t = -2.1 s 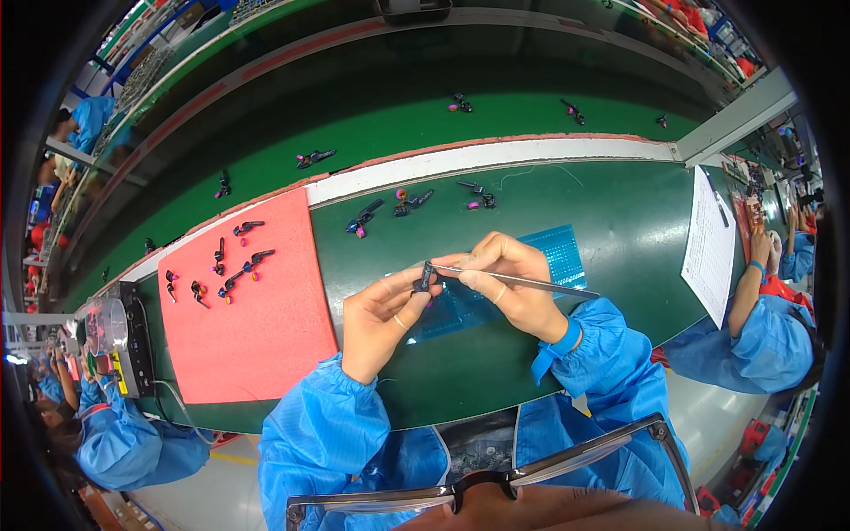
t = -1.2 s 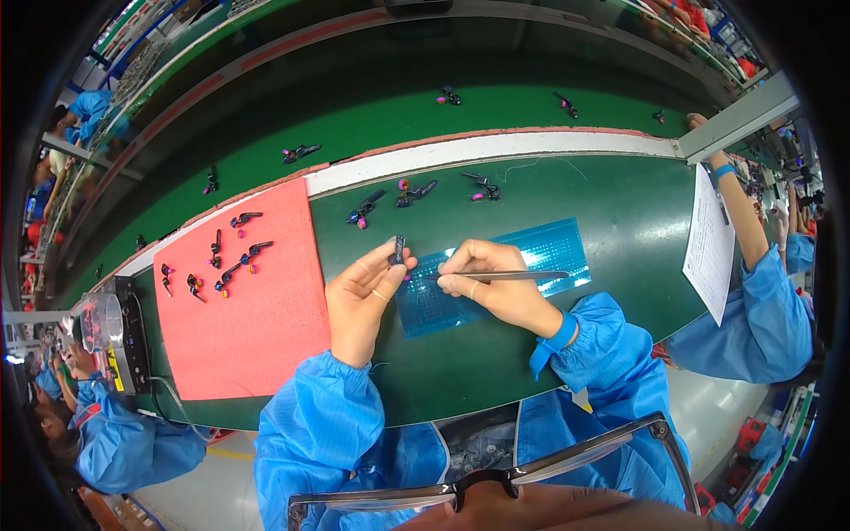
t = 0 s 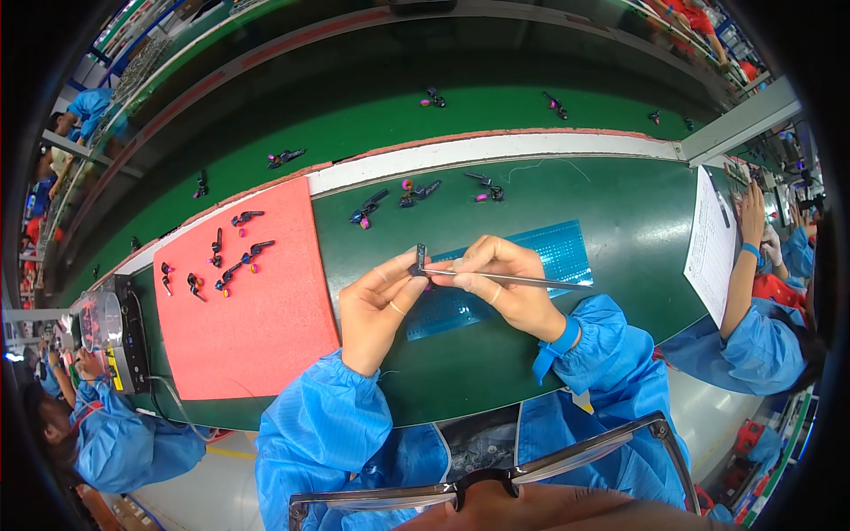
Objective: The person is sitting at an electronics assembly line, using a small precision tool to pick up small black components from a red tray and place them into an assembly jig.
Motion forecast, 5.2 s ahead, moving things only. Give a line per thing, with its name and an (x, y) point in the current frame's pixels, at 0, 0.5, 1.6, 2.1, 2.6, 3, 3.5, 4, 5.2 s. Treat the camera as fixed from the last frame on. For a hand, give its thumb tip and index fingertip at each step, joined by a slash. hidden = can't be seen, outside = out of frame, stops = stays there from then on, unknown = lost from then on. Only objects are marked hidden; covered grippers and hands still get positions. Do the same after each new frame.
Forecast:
metal tweezers: (507, 279) (508, 279) (505, 275) (504, 279) (506, 271) (504, 269) (503, 269) (504, 269) (528, 274)
black earbud with pink tip: (420, 263) (420, 263) (404, 252) (400, 251) (388, 231) (350, 137) (332, 143) (295, 158) (295, 158)
black earbud with pink tip: (433, 98) (433, 98) (433, 98) (433, 98) (433, 98) (433, 98) (384, 92) (420, 243) (430, 270)
left hand: (421, 284)/(417, 253) (423, 285)/(419, 254) (409, 272)/(403, 246) (403, 270)/(400, 243) (387, 250)/(386, 220) (351, 143)/(353, 126) (394, 98)/(394, 88) (403, 248)/(401, 226) (426, 292)/(426, 255)
right hand: (462, 280)/(467, 278) (462, 281)/(463, 276) (451, 279)/(454, 272) (452, 283)/(454, 277) (453, 277)/(456, 275) (449, 278)/(452, 276) (448, 276)/(451, 275) (452, 272)/(455, 271) (484, 267)/(492, 266)

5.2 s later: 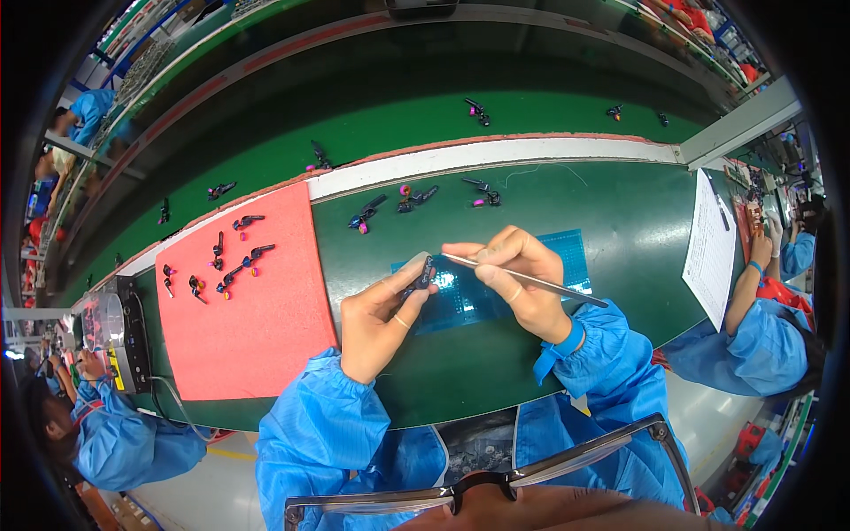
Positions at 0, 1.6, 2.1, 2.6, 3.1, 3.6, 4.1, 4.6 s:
metal tweezers: (523, 279) (509, 286) (510, 287) (512, 289) (513, 297) (530, 276) (508, 277) (508, 275)
black earbud with pink tip: (425, 275) (421, 272) (422, 274) (417, 275) (446, 300) (402, 261) stops
left hand: (423, 296)/(423, 260) (425, 297)/(418, 260) (423, 297)/(417, 261) (416, 291)/(415, 261) (439, 312)/(443, 281) (402, 278)/(404, 254) stops
right hand: (480, 271)/(487, 271) (465, 287)/(472, 286) (463, 287)/(468, 286) (464, 289)/(467, 281) (456, 287)/(447, 275) (477, 245)/(458, 250) (457, 275)/(451, 271) (453, 279)/(452, 275)

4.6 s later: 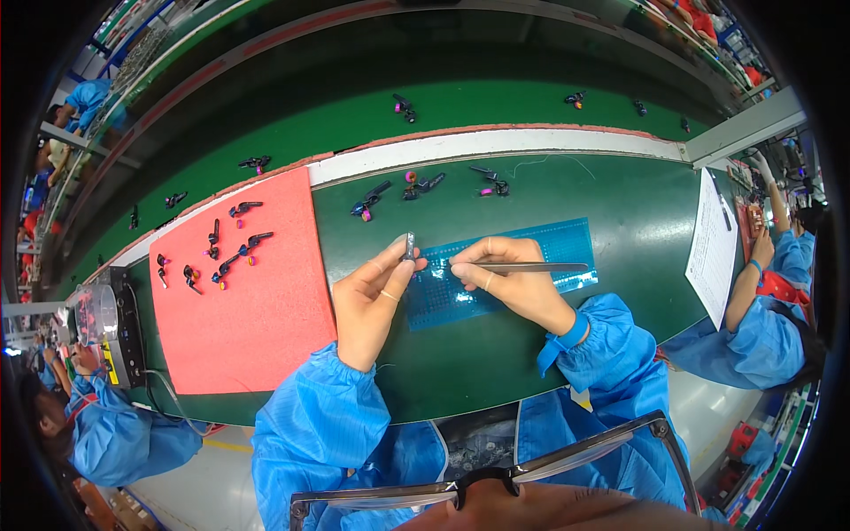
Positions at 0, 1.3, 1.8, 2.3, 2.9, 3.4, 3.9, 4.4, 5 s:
black earbud with pink tip: (409, 250) (427, 262) (434, 265) (427, 261) (418, 255) (415, 252) (412, 249) (335, 140) (322, 137)
black earbud with orange tip: (404, 108) (404, 108) (404, 108) (404, 108) (404, 108) (404, 108) (404, 108) (404, 108) (323, 107)
left hand: (409, 266)/(408, 241) (427, 285)/(421, 249) (431, 290)/(429, 253) unknown
right hand: (459, 270)/(458, 265) (474, 267)/(465, 259) (473, 268)/(470, 265) (474, 268)/(470, 265) (475, 257)/(470, 245) (453, 280)/(454, 274) (451, 278)/(451, 273) stops

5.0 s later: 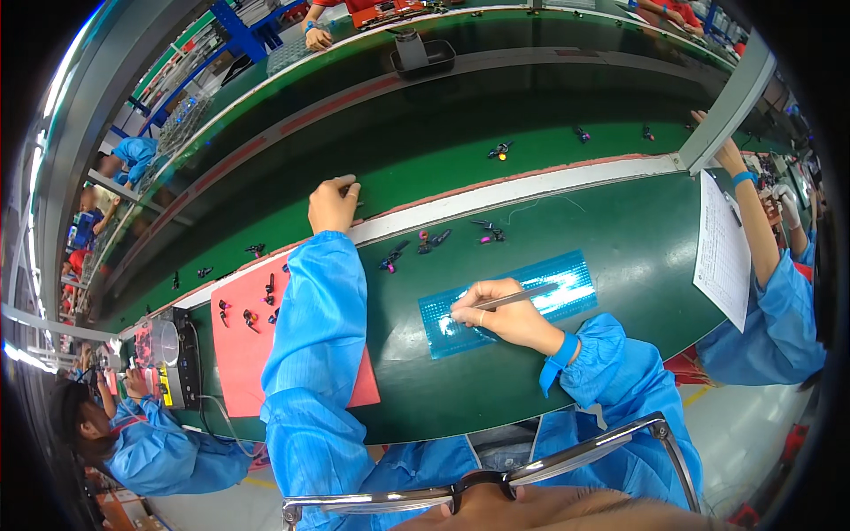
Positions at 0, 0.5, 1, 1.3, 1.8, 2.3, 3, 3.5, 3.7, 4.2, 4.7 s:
metal tweezers: (503, 300) (516, 298) (518, 296) (519, 297) (521, 297) (519, 297) (509, 310) (509, 302) (515, 297) (510, 305) (510, 305)
black earbud with pink tip: (336, 216) (303, 225) stops
black earbud with orange tip: (345, 190) (396, 267) (430, 291) (431, 292) (432, 293) (415, 284) (415, 284) (414, 285) (420, 287) (422, 288) hidden
left hand: (354, 186)/(350, 177) (407, 283)/(386, 247) (444, 315)/(446, 289) (445, 316)/(447, 290) (447, 318)/(447, 291) (433, 308)/(430, 284) unknown
right hand: (457, 315)/(459, 313) (466, 303)/(466, 301) (479, 297)/(477, 293) (479, 296)/(478, 294) (479, 296)/(479, 294) (476, 294)/(476, 293) (461, 322)/(464, 318) (465, 315)/(464, 313) (472, 301)/(470, 296) (470, 307)/(469, 304) (469, 308)/(468, 304)

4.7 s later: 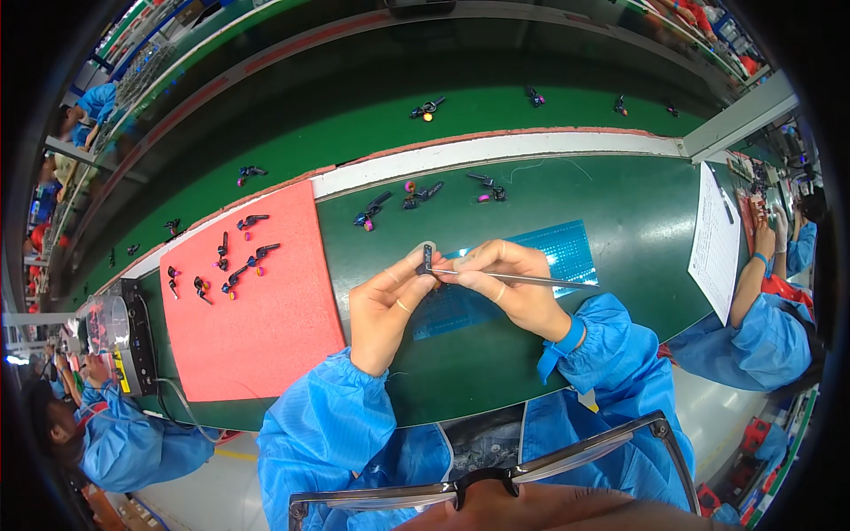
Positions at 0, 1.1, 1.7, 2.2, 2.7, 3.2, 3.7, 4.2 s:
black earbud with orange tip: hidden (407, 252) (405, 252) (348, 148) (319, 148) stops
black earbud with orange tip: (426, 109) (426, 109) (426, 109) (426, 109) (400, 115) (435, 271) (439, 279) (435, 279)
right hand: (465, 279)/(463, 274) (451, 287)/(453, 281) (450, 288)/(450, 281) (446, 286)/(446, 284) (446, 282)/(447, 281) (461, 266)/(458, 265) (472, 269)/(473, 268) (474, 270)/(475, 268)

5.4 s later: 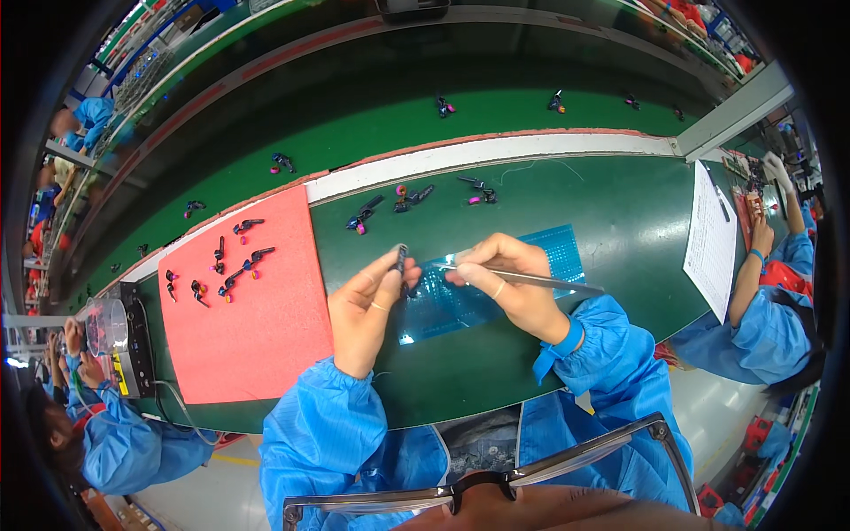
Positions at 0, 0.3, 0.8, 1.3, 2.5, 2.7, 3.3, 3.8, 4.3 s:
metal tweezers: (521, 277) (500, 280) (491, 287) (501, 274) (506, 281) (505, 282) (508, 286) (498, 279) (495, 281)
black earbud with orange tip: (401, 262) (392, 258) (392, 259) (394, 259) (417, 271) (417, 271) (413, 268) (394, 257) (396, 260)
right hand: (462, 273)/(462, 269) (445, 290)/(448, 288) (440, 295)/(441, 292) (449, 283)/(448, 280) (457, 283)/(453, 277) (456, 283)/(453, 278) (459, 283)/(457, 275) (445, 288)/(445, 282) (442, 291)/(440, 284)

